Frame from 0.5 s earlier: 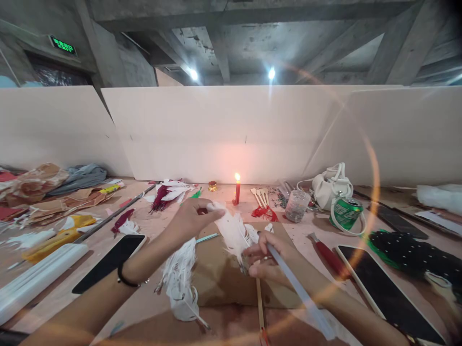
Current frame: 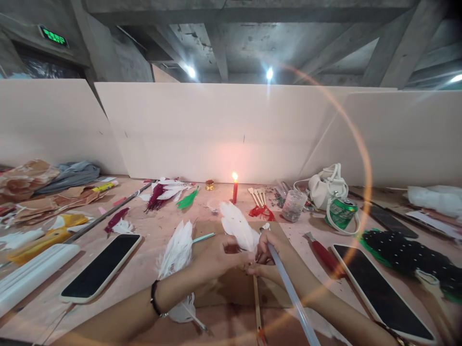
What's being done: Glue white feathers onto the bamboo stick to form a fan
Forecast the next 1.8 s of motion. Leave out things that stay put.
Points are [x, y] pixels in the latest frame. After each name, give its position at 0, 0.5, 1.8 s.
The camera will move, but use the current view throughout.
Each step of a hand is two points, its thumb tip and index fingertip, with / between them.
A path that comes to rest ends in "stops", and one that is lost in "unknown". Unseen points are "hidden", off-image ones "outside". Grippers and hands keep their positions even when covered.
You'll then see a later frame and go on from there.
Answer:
translucent hot glue stick: [292, 293] [298, 279] [295, 284]

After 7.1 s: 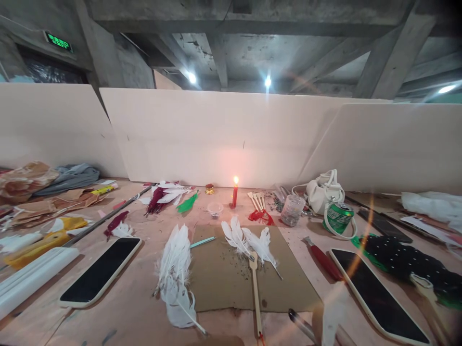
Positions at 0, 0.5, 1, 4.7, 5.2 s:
translucent hot glue stick: hidden [378, 298] [338, 275] [321, 234] [313, 202]

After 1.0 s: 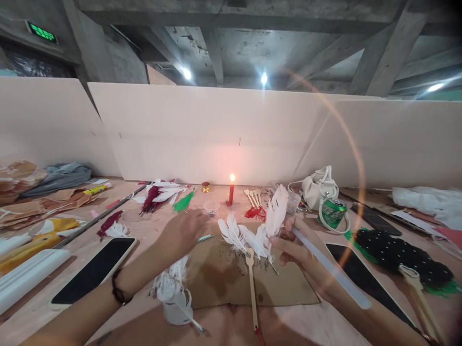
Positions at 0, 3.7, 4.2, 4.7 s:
translucent hot glue stick: [331, 268] [314, 229] [307, 198] [300, 274]
white feather: [276, 212] hidden hidden [221, 313]
right hand: [270, 239]/[288, 235] [285, 209]/[300, 207] [293, 186]/[304, 187] [252, 251]/[263, 256]

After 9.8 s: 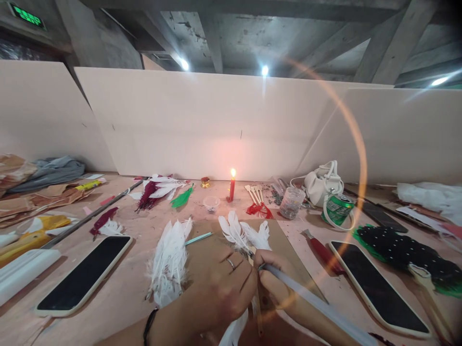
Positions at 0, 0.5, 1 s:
white feather: [235, 329] [230, 339] [225, 337]

